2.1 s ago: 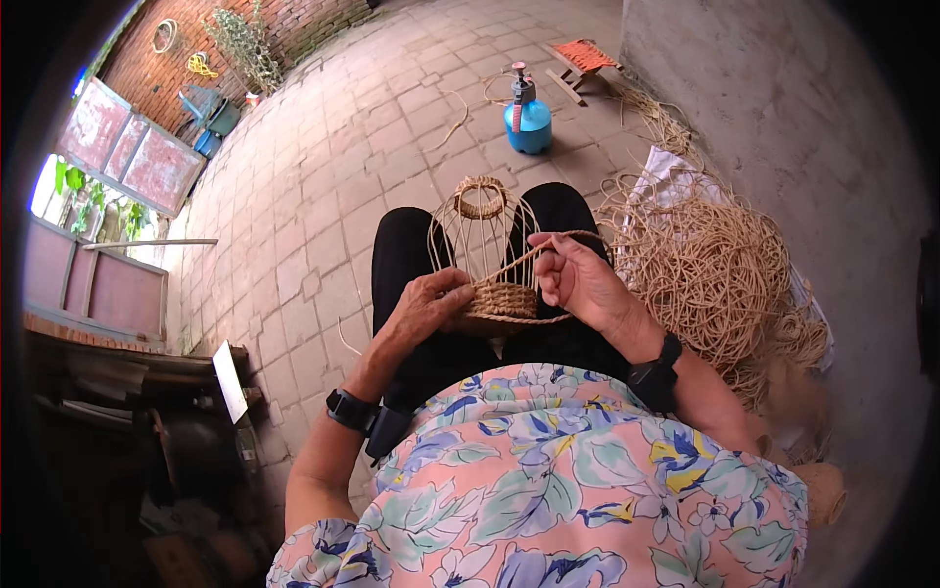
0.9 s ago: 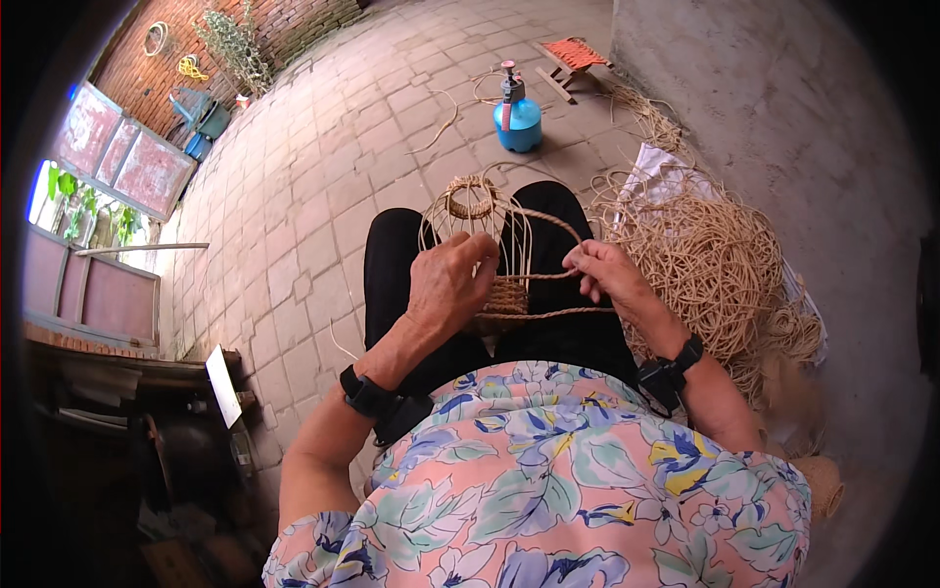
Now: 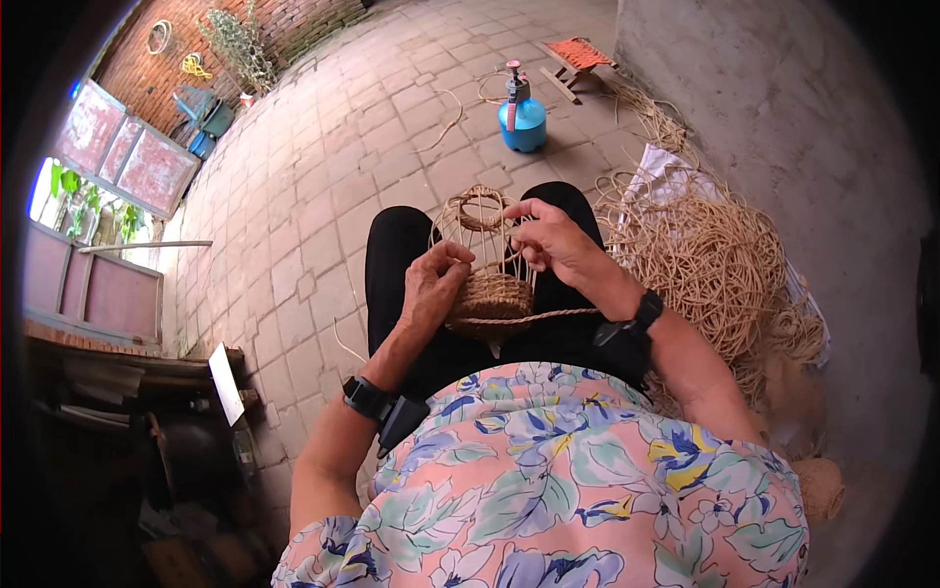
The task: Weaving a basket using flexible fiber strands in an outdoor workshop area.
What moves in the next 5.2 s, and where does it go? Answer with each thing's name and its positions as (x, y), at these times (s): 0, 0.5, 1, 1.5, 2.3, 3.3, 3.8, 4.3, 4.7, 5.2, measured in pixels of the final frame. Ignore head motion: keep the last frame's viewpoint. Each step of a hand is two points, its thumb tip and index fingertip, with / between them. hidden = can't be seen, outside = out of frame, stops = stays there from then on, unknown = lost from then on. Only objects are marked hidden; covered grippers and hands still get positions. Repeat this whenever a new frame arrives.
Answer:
partly woven vase-shaped basket: (485, 265) (483, 256) (489, 270) (485, 270) (477, 258) (481, 256) (483, 245) (478, 251) (478, 240) (478, 242)
twisted fiber weaving strand: (514, 250) (609, 246) (568, 198) (517, 175) (479, 243) (589, 297) (562, 262) (516, 205) (511, 206) (579, 236)
left hand: (463, 267)/(467, 261) (503, 259)/(513, 248) (463, 271)/(462, 278) (474, 264)/(465, 271) (476, 298)/(467, 303) (477, 278)/(481, 270) (504, 287)/(501, 284) (488, 278)/(485, 275) (479, 282)/(478, 278) (491, 299)/(489, 286)
right hand: (515, 229)/(508, 219) (629, 240)/(621, 245) (651, 237)/(629, 254) (502, 185)/(495, 192) (483, 245)/(479, 235) (612, 249)/(586, 260) (571, 262)/(554, 279) (493, 235)/(492, 234) (493, 240)/(484, 233) (575, 243)/(568, 249)

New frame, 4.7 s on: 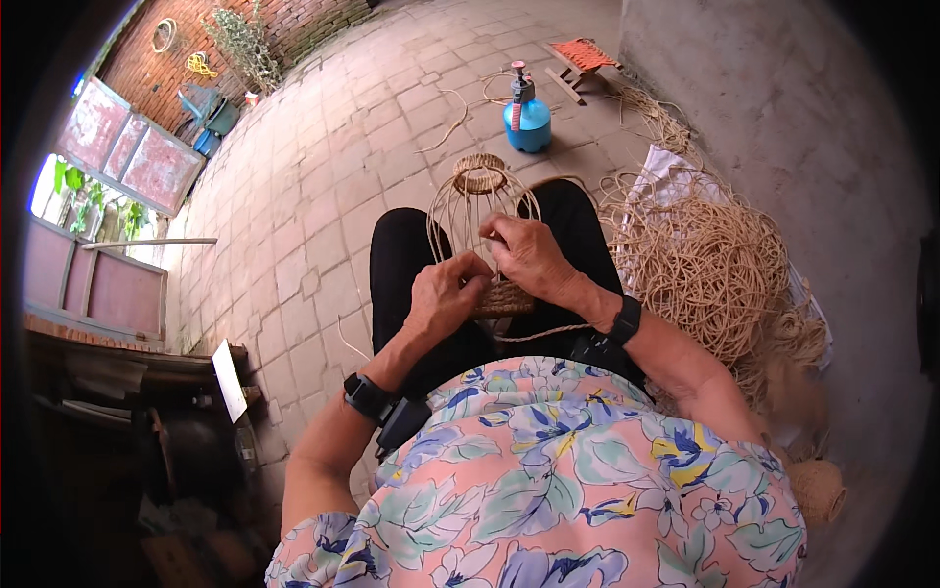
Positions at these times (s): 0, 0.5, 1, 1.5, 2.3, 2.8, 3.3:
twisted fiber weaving strand: (514, 206) (581, 236) (506, 206) (574, 243) (508, 210) (583, 255) (535, 245)
left hand: (482, 281)/(482, 277) (494, 298)/(493, 285) (487, 291)/(487, 291) (469, 282)/(474, 290) (476, 279)/(476, 291) (465, 268)/(468, 284) (465, 268)/(468, 285)
right hand: (497, 240)/(488, 233) (578, 243)/(571, 249) (504, 218)/(504, 210) (586, 256)/(578, 261) (527, 224)/(522, 223) (612, 263)/(611, 245) (551, 252)/(557, 250)

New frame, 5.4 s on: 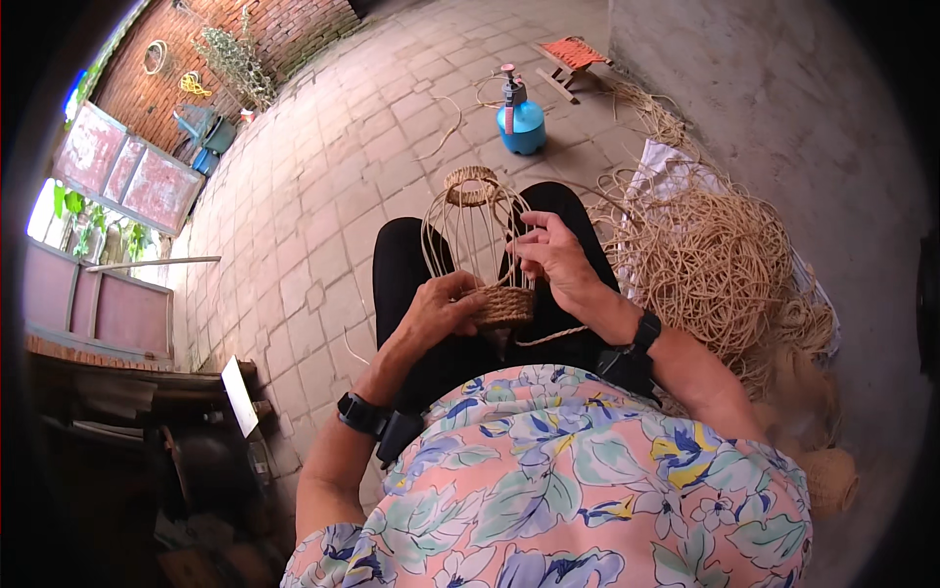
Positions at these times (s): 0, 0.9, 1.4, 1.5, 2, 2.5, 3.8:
partly woven vase-shaped basket: (480, 250) (481, 237) (462, 192) (463, 182) (483, 187) (477, 216) (482, 256)
twisted fiber weaving strand: (520, 243) (606, 267) (540, 285) (540, 284) (551, 285) (556, 297) (521, 246)
left hand: (483, 297)/(481, 299) (471, 280)/(467, 296) (471, 264)/(459, 270) (475, 264)/(460, 265) (489, 273)/(472, 270) (484, 286)/(473, 289) (458, 283)/(455, 293)
right hand: (512, 250)/(517, 222) (669, 236)/(672, 242) (527, 251)/(519, 295) (534, 238)/(520, 270) (543, 252)/(540, 256) (553, 279)/(550, 270) (525, 257)/(517, 243)

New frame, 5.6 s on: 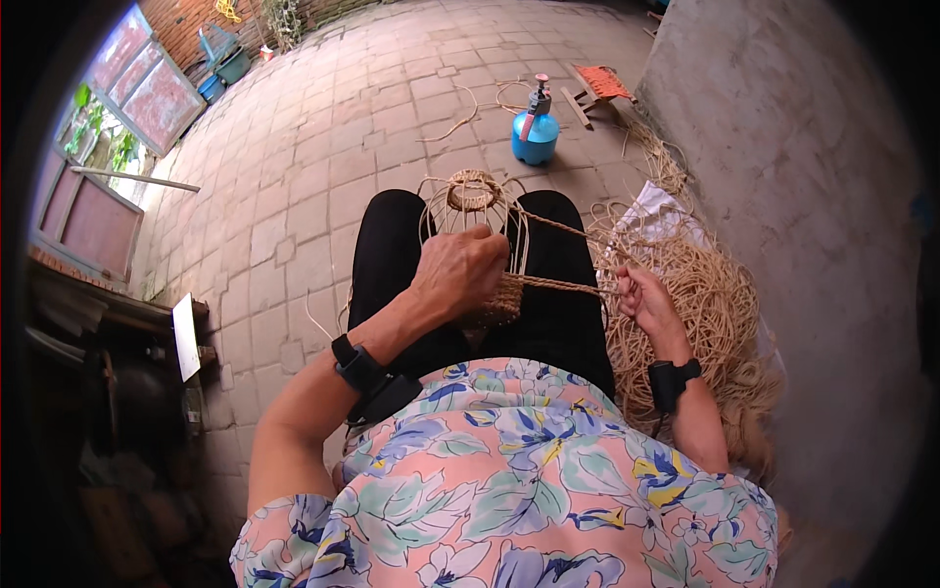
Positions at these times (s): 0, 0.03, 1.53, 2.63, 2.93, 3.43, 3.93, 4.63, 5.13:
twisted fiber weaving strand: (590, 265) (590, 265) (538, 258) (530, 234) (568, 289) (532, 275) (591, 268) (597, 252) (576, 279)
left hand: (498, 256)/(490, 255) (503, 259)/(495, 257) (488, 271)/(472, 271) (474, 268)/(461, 277) (475, 274)/(462, 280) (477, 267)/(466, 267) (465, 266)/(462, 274) (464, 266)/(458, 276) (460, 260)/(450, 260)
right hand: (632, 265)/(620, 270) (633, 264)/(621, 268) (557, 282)/(555, 288) (549, 235)/(549, 230) (589, 298)/(589, 300) (547, 266)/(555, 255) (624, 264)/(634, 261) (640, 261)/(642, 255) (660, 289)/(664, 291)

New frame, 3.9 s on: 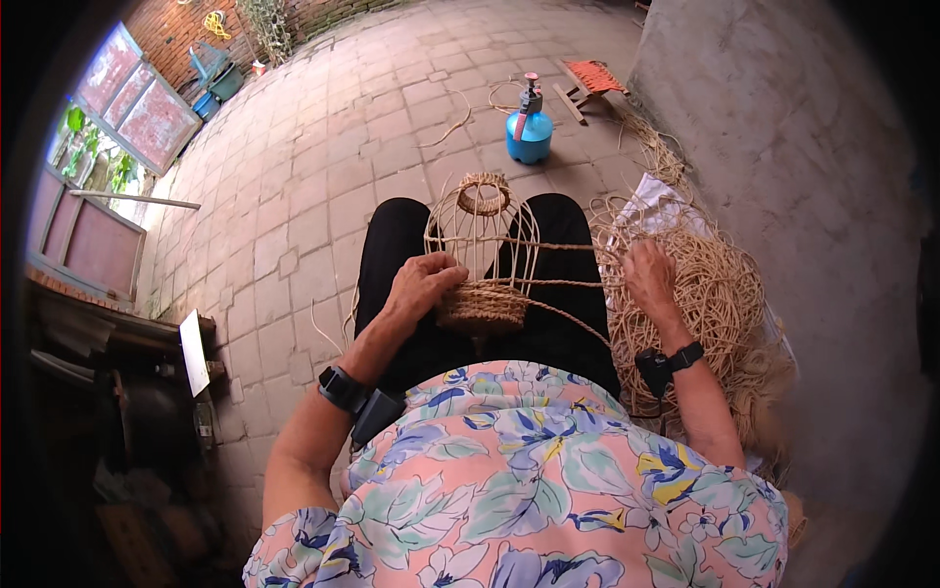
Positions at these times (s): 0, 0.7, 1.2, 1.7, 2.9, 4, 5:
twisted fiber weaving strand: (590, 265) (595, 248) (577, 276) (542, 251) (519, 233) (523, 252) (569, 282)
left hand: (461, 271)/(459, 278) (461, 271)/(456, 281) (456, 265)/(446, 266) (484, 268)/(479, 268) (459, 284)/(462, 288) (462, 264)/(465, 261) (459, 263)/(457, 264)
right hand: (623, 259)/(633, 255) (638, 255)/(641, 248) (661, 281)/(666, 283) (569, 254)/(548, 255) (535, 241)/(531, 238) (538, 231)/(537, 222) (651, 276)/(644, 292)

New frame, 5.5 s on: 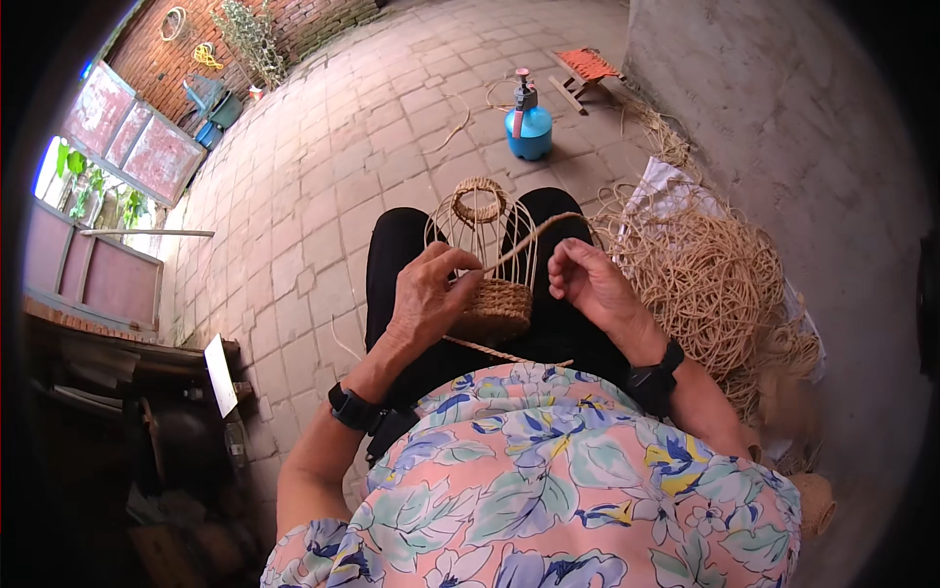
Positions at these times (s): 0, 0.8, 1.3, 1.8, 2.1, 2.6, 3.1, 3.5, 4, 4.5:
twisted fiber weaving strand: (546, 225) (525, 187) (505, 223) (548, 230) (512, 204) (544, 267) (594, 284) (568, 263) (558, 247) (507, 194)
left hand: (473, 271)/(470, 265) (488, 270)/(482, 263) (473, 277)/(471, 270) (490, 269)/(495, 253) (483, 264)/(487, 254) (482, 249)/(485, 233) (493, 269)/(490, 262) (455, 276)/(456, 278) (486, 265)/(480, 262) (486, 267)/(480, 265)
right hand: (572, 241)/(560, 256) (502, 210)/(497, 210) (504, 243)/(499, 226) (553, 218)/(553, 222) (513, 222)/(512, 218) (561, 278)/(552, 271) (687, 275)/(687, 278) (631, 274)/(621, 294) (558, 241)/(548, 249) (492, 239)/(487, 234)

